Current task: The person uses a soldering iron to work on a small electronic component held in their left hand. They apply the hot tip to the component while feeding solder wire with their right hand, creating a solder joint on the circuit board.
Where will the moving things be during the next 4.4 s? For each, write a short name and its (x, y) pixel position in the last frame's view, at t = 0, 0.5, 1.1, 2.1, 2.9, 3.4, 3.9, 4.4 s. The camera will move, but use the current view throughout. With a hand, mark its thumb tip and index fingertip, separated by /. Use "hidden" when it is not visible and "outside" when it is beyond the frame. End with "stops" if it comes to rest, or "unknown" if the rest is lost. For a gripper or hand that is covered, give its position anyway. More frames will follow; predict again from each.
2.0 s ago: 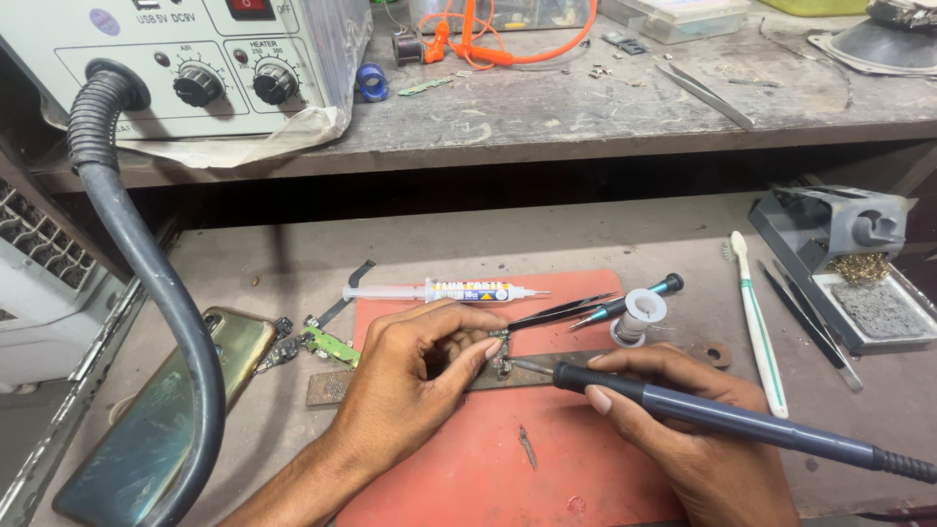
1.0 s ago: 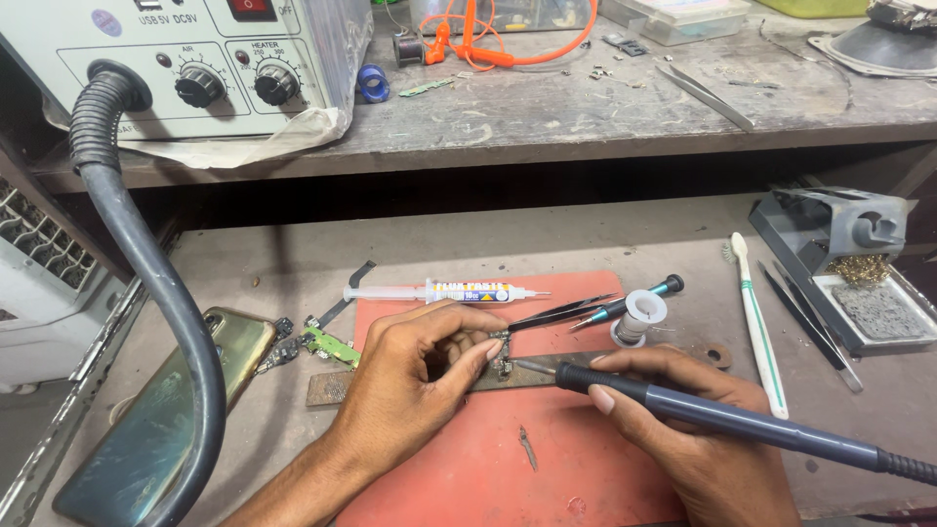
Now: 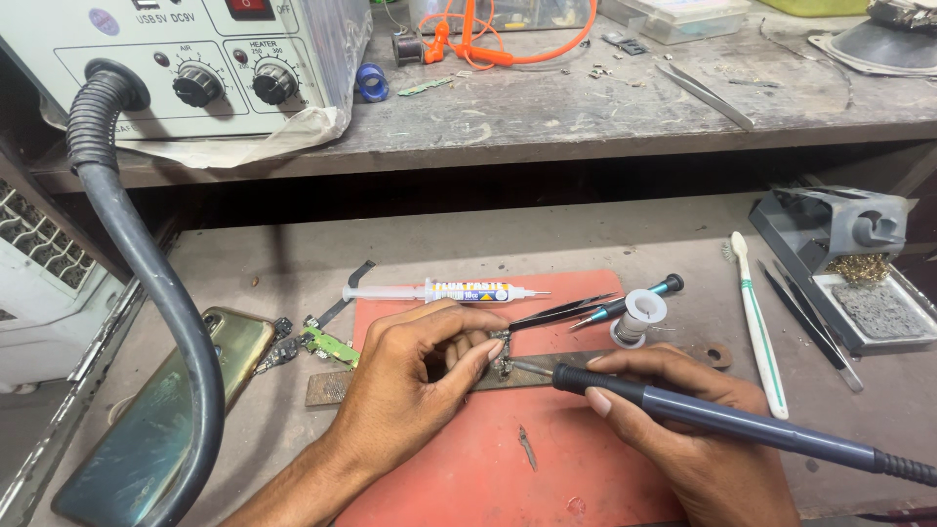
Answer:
left hand: (493, 353)/(504, 325) (494, 351)/(505, 325) (494, 352)/(502, 330) (495, 357)/(500, 334) (490, 355)/(498, 332) (491, 355)/(496, 333) (494, 352)/(496, 342) (490, 350)/(495, 341)

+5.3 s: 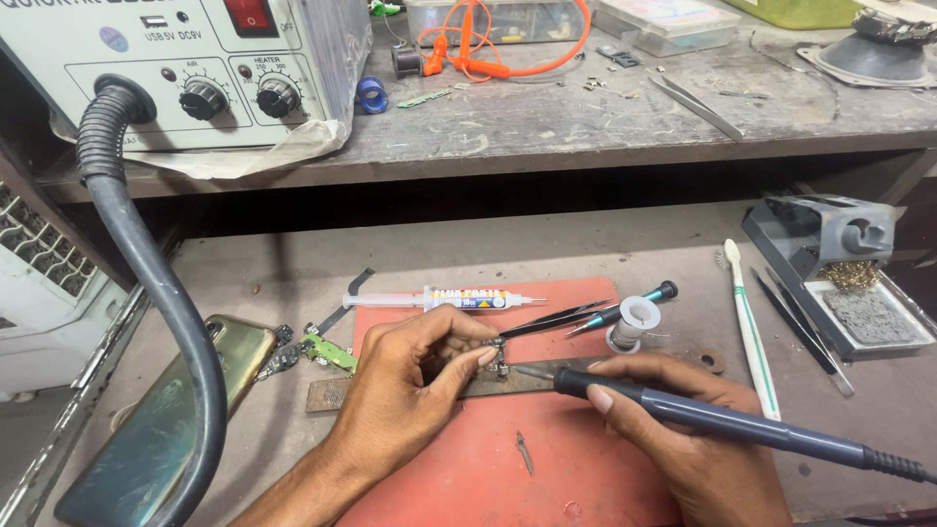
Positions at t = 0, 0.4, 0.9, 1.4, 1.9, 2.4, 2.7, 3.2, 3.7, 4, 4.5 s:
blue-grey soldering iron: (717, 420) (716, 423) (737, 423) (750, 417) (717, 410) (666, 397) (644, 390) (643, 394) (604, 388) stops
small circuit board: (498, 360) (493, 362) (490, 356) (483, 346) (479, 345) (483, 349) (487, 355) (481, 351) (487, 350) (486, 349) (477, 330)
left hand: (487, 355)/(492, 342) (485, 353)/(491, 337) (481, 349)/(491, 325) (470, 339)/(495, 303) (468, 336)/(482, 319) (469, 337)/(483, 317) (485, 344)/(482, 323) (477, 351)/(478, 318) (483, 350)/(484, 307) (483, 348)/(490, 324) (469, 326)/(482, 298)
right hand: (599, 398)/(603, 377) (597, 399)/(602, 379) (614, 391)/(614, 369) (625, 375)/(618, 354) (625, 371)/(616, 350) (613, 369)/(611, 354) (613, 370)/(614, 361) (610, 377)/(610, 365) (607, 385)/(609, 368) (608, 392)/(612, 374) (611, 387)/(615, 372)

